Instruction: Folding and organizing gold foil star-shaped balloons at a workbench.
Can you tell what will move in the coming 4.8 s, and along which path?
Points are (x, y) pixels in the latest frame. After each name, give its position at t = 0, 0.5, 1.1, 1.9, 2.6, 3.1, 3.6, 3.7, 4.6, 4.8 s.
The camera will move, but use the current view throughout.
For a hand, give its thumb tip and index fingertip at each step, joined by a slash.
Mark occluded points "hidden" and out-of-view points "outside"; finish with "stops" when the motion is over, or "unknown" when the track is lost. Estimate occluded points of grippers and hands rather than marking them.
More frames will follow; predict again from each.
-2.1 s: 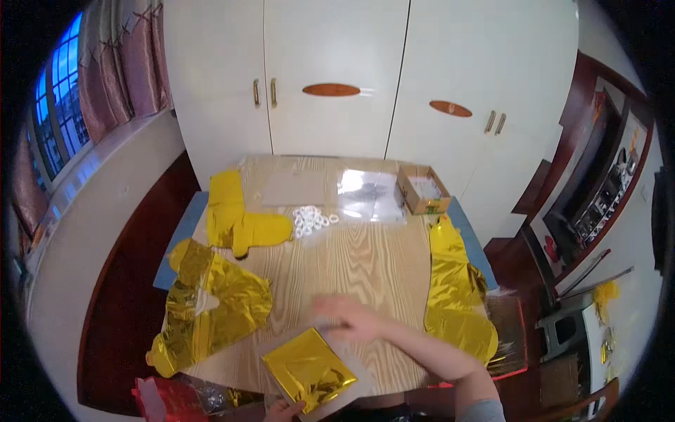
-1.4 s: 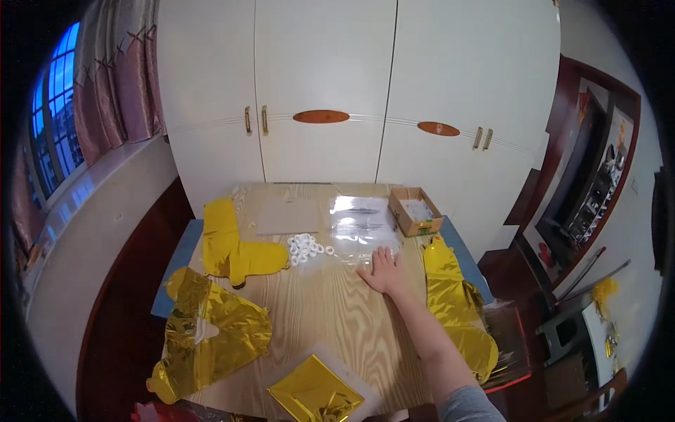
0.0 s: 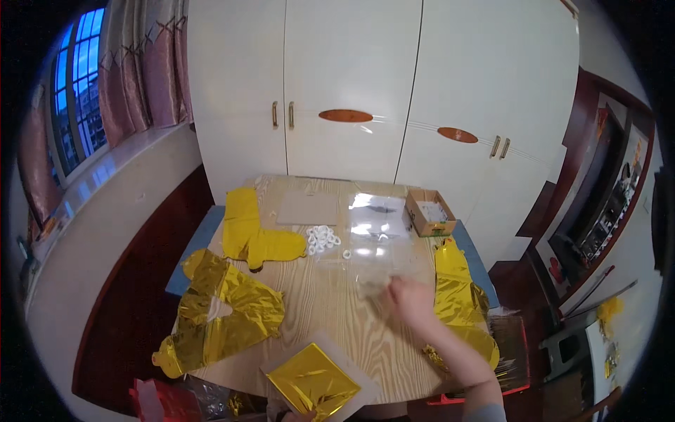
folded gold foil balloon on cardboard backing: (313, 383) (313, 387) (317, 400) (326, 399) (332, 389) (333, 385) (327, 384) (326, 384) (326, 395) (327, 396)
clear plastic bag with printed warning: (382, 264) (383, 316) (387, 319) (389, 323) (392, 333) (385, 334) (373, 329) (370, 330) (348, 354) (347, 355)
left hand: (316, 417)/(318, 412) (309, 410)/(308, 399) outside outside/(318, 416) (331, 416)/(336, 411) (342, 411)/(346, 406) (342, 410)/(347, 411) (340, 410)/(346, 411) outside/(335, 421) outside
right hand: (386, 293)/(396, 292) (375, 360)/(378, 342) (371, 363)/(373, 353) (370, 362)/(369, 356) (364, 368)/(362, 362) (355, 370)/(359, 364) (354, 373)/(354, 369) (354, 372)/(354, 369) (332, 400)/(332, 395) (330, 402)/(330, 396)

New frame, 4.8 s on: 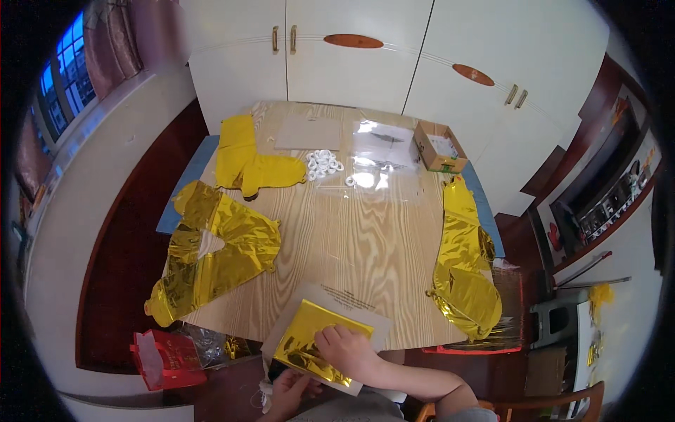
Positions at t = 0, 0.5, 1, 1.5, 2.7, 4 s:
folded gold foil balloon on cardboard backing: (323, 340) (328, 329) (330, 321) (332, 316) (346, 274) (333, 269)
clear plastic bag with printed warning: (348, 295) (341, 302) (335, 307) (333, 306) (346, 274) (333, 272)
left hand: (304, 374)/(305, 370) (313, 365)/(315, 363) (317, 358)/(322, 360) (322, 353)/(328, 356) (320, 312)/(323, 301) (311, 288)/(311, 284)
right hand: (326, 348)/(326, 341) (325, 356)/(323, 350) (327, 365)/(320, 348) (331, 357)/(323, 337) (356, 315)/(350, 305) (354, 186)/(353, 183)

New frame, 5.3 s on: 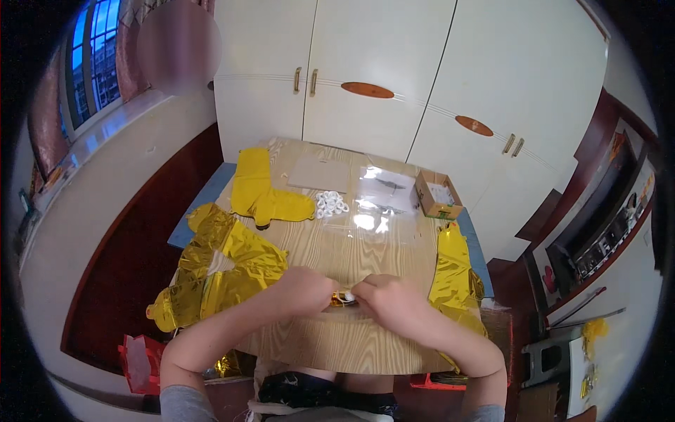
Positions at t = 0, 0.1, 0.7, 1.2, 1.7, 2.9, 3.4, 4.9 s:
folded gold foil balloon on cardboard backing: (340, 296) (340, 295) (345, 293) (342, 297) (333, 298) (332, 307) (330, 310) (326, 309)
clear plastic bag with printed warning: (340, 301) (340, 299) (345, 296) (342, 299) (333, 300) (332, 308) (329, 311) (327, 314)
left hand: (329, 296)/(325, 294) (328, 298)/(326, 295) (329, 299)/(325, 297) (329, 313)/(325, 307) (325, 323)/(322, 319) (320, 337)/(322, 326) (336, 333)/(334, 315) (350, 331)/(360, 309)
right hand: (363, 302)/(361, 296) (360, 307)/(359, 302) (349, 324)/(347, 312) (319, 357)/(326, 318) (323, 359)/(332, 324) (317, 370)/(330, 341) (360, 378)/(355, 357) (375, 378)/(374, 369)

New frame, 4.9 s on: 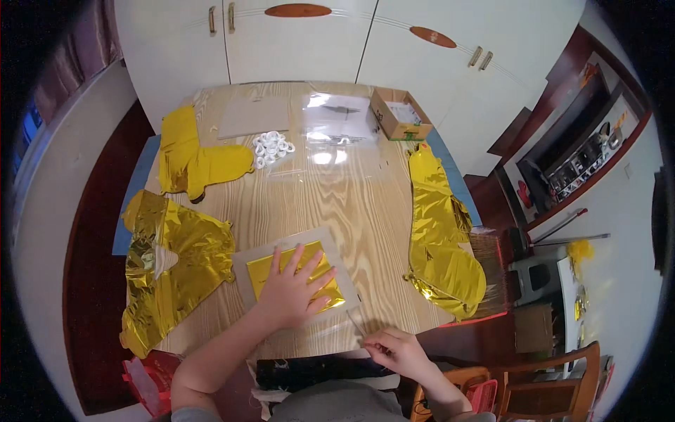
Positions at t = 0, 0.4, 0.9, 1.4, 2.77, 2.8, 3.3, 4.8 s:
folded gold foil balloon on cardboard backing: (293, 281) (293, 280) (293, 281) (296, 281) (305, 293) (306, 293) (307, 297) (313, 303)
clear plastic bag with printed warning: (295, 287) (295, 285) (295, 285) (296, 285) (306, 296) (306, 296) (307, 299) (314, 304)
left hand: (328, 300)/(333, 271) (328, 303)/(331, 269) (328, 301)/(326, 263) (332, 300)/(331, 263) (337, 320)/(343, 281) (337, 321)/(343, 282) (281, 365)/(281, 330) (274, 349)/(269, 352)
right hand: (369, 350)/(366, 341) (354, 331)/(358, 318) (350, 311)/(353, 291) (300, 359)/(288, 346) (487, 312)/(488, 316) (482, 314)/(486, 318) (369, 343)/(370, 324) (374, 329)/(379, 329)

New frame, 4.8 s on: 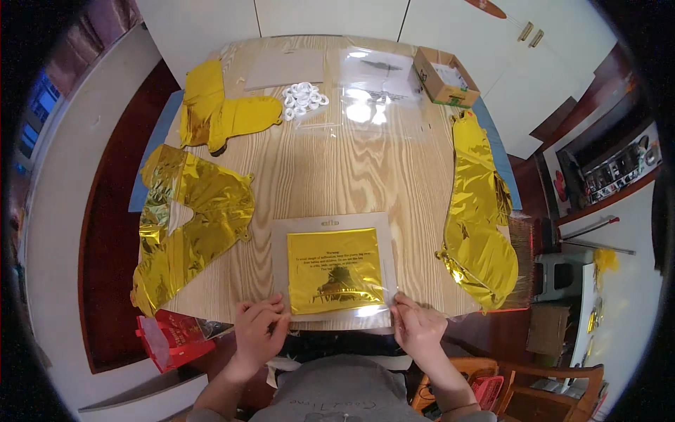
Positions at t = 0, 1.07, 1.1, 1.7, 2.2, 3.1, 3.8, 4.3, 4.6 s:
folded gold foil balloon on cardboard backing: (334, 271) (333, 267) (333, 266) (333, 260) (333, 263) (356, 238) (345, 259) (365, 283) (387, 342)
clear plastic bag with printed warning: (334, 272) (333, 268) (333, 267) (333, 260) (333, 263) (356, 238) (345, 259) (365, 283) (387, 342)
left hand: (285, 316)/(279, 320) (279, 307)/(272, 301) (278, 307)/(271, 299) (351, 339)/(342, 299) (308, 334)/(283, 295) (286, 248)/(287, 243) (298, 274)/(296, 247) (323, 285)/(323, 271) (342, 333)/(349, 324)
right hand: (395, 307)/(401, 308) (397, 297)/(402, 293) (397, 297)/(403, 291) (381, 316)/(377, 297) (393, 313)/(385, 295) (410, 280)/(440, 245) (401, 280)/(408, 271) (408, 296)/(411, 290) (440, 354)/(434, 346)

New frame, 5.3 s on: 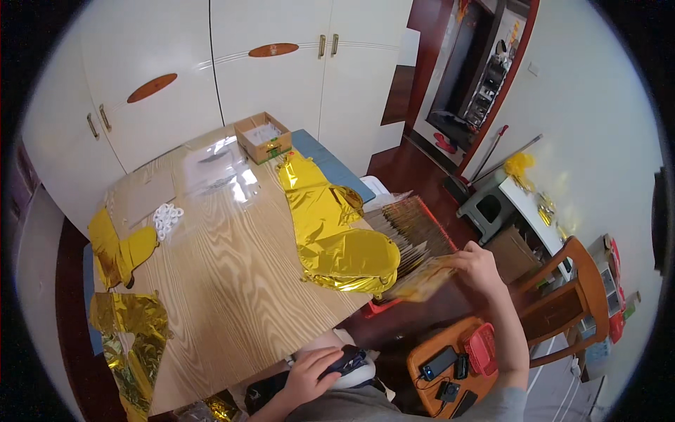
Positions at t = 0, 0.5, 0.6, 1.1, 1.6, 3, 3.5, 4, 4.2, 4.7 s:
folded gold foil balloon on cardboard backing: (424, 279) (418, 276) (416, 275) (409, 279) hidden hidden hidden hidden hidden hidden
clear plastic bag with printed warning: (424, 279) (418, 276) (416, 275) (409, 279) hidden hidden hidden hidden hidden hidden
left hand: (341, 376)/(340, 352) (330, 376)/(329, 359) (331, 377)/(331, 360) (326, 375)/(325, 361) (333, 384)/(324, 354) outside outside outside outside outside
right hand: (459, 268)/(446, 263) (449, 254)/(441, 251) (441, 258)/(438, 256) (425, 267)/(420, 261) (337, 379)/(348, 375) (180, 337)/(158, 326) (176, 331)/(170, 331) (175, 336)/(171, 332) (179, 331)/(175, 328) (179, 333)/(175, 328)

